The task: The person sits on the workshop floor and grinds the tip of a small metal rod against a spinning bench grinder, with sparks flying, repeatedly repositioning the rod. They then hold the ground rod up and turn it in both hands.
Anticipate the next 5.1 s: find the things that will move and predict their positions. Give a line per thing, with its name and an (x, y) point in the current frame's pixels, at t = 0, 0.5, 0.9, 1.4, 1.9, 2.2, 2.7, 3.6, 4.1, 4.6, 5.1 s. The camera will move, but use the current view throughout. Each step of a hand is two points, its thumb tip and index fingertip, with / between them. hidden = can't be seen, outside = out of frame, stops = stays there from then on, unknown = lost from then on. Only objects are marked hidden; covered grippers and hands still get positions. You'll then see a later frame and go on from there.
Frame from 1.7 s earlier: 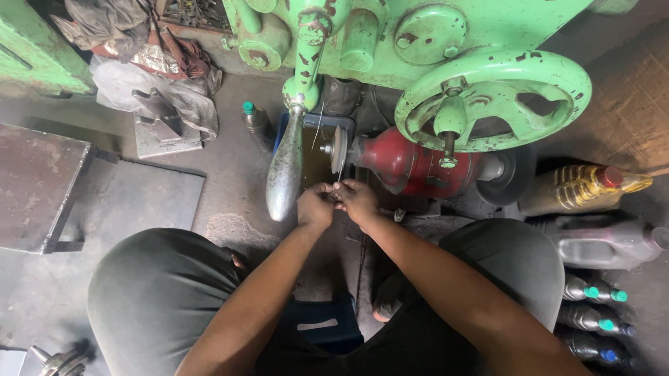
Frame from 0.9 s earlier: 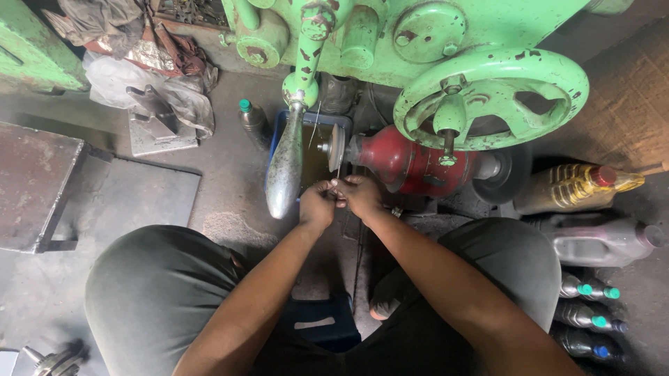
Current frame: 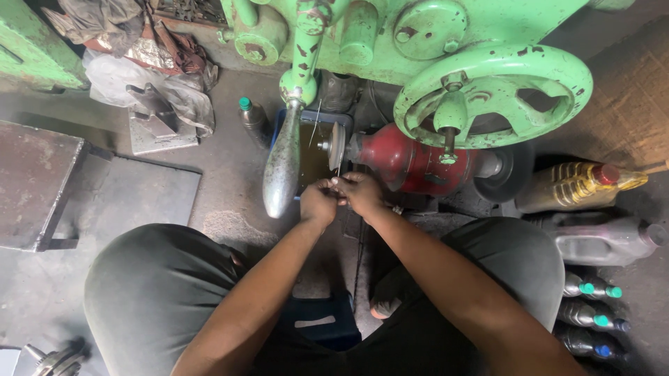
thin metal rod: (339, 172) (330, 200) (335, 176) (337, 176) (341, 176) (355, 184) (368, 167) (366, 160) stops
left hand: (337, 188)/(342, 189) (332, 219)/(328, 217) (335, 192)/(332, 192) (335, 192)/(335, 190) (337, 193)/(337, 192) (350, 202)/(351, 199) (366, 187)/(363, 186) (364, 181)/(362, 182) stops
right hand: (335, 178)/(334, 184) (327, 210)/(325, 212) (335, 185)/(328, 189) (335, 185)/(330, 186) (337, 186)/(330, 187) (352, 194)/(343, 195) (365, 179)/(356, 186) (364, 170)/(356, 178) stops

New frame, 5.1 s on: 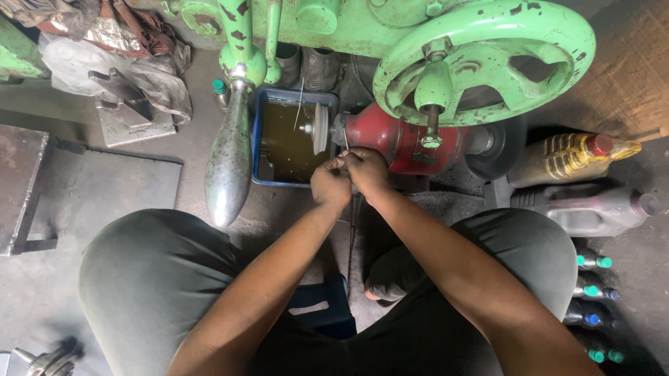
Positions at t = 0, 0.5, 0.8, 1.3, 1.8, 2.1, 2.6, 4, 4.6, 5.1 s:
thin metal rod: (346, 141) (347, 140) (347, 139) (347, 138) (347, 135) (347, 138) (348, 136) (346, 139) (345, 140) (331, 145)
left hand: (346, 165)/(348, 163) (347, 162)/(348, 160) (346, 162)/(347, 159) (347, 160)/(348, 160) (347, 157)/(349, 159) (348, 160)/(349, 161) (349, 161)/(347, 160) (348, 164)/(346, 162) (346, 166)/(345, 164) (331, 165)/(334, 163)
right hand: (345, 153)/(339, 159) (346, 152)/(340, 155) (346, 152)/(339, 155) (345, 151)/(339, 156) (346, 150)/(340, 153) (346, 151)/(340, 155) (347, 149)/(340, 158) (345, 149)/(339, 159) (343, 152)/(337, 161) (332, 158)/(326, 154)

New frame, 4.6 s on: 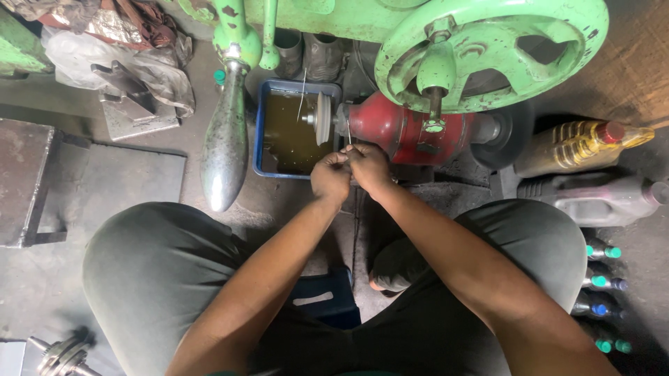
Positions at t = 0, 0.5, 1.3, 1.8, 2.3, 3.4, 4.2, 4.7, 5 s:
thin metal rod: (349, 135) (335, 139) (331, 145) (330, 144) (330, 144) (331, 144) (331, 145) (341, 147) (351, 139)
left hand: (351, 161)/(349, 159) (335, 160)/(338, 158) (330, 162)/(333, 163) (325, 164)/(324, 163) (327, 162)/(326, 160) (326, 162)/(325, 161) (333, 169)/(327, 161) (337, 170)/(340, 168) (349, 163)/(349, 161)
right hand: (347, 146)/(341, 156) (336, 153)/(330, 149) (329, 155)/(330, 156) (330, 155)/(329, 157) (330, 152)/(327, 157) (329, 155)/(327, 158) (329, 153)/(330, 159) (342, 158)/(339, 162) (352, 151)/(349, 162)

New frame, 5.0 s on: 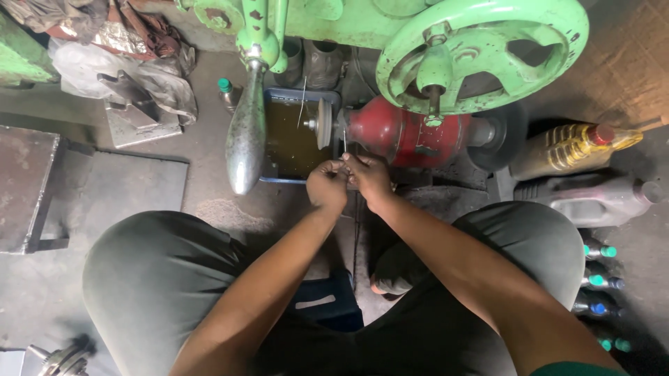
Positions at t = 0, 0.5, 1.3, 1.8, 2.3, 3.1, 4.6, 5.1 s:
left hand: (344, 167)/(343, 165) (352, 160)/(355, 159) stops

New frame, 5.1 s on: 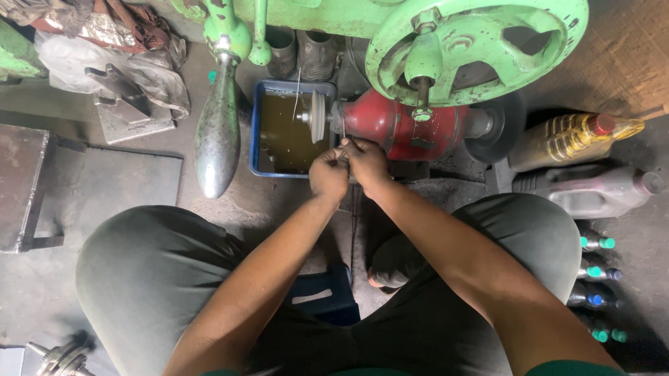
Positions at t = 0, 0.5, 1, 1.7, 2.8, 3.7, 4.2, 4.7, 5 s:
thin metal rod: (345, 132) (347, 130) (342, 130) (340, 131) (339, 130) (338, 130) (341, 128) (332, 136) (337, 145)
left hand: (345, 155)/(349, 155) (344, 153)/(349, 152) (343, 153)/(351, 155) (342, 157)/(349, 154) (341, 152)/(346, 152) (340, 154)/(345, 151) (343, 155)/(348, 151) (344, 163)/(349, 158) (339, 167)/(335, 163)
right hand: (344, 140)/(340, 153) (345, 139)/(340, 151) (342, 140)/(338, 151) (339, 144)/(336, 153) (338, 140)/(338, 151) (339, 140)/(341, 146) (341, 138)/(341, 146) (334, 145)/(338, 152) (336, 154)/(336, 162)

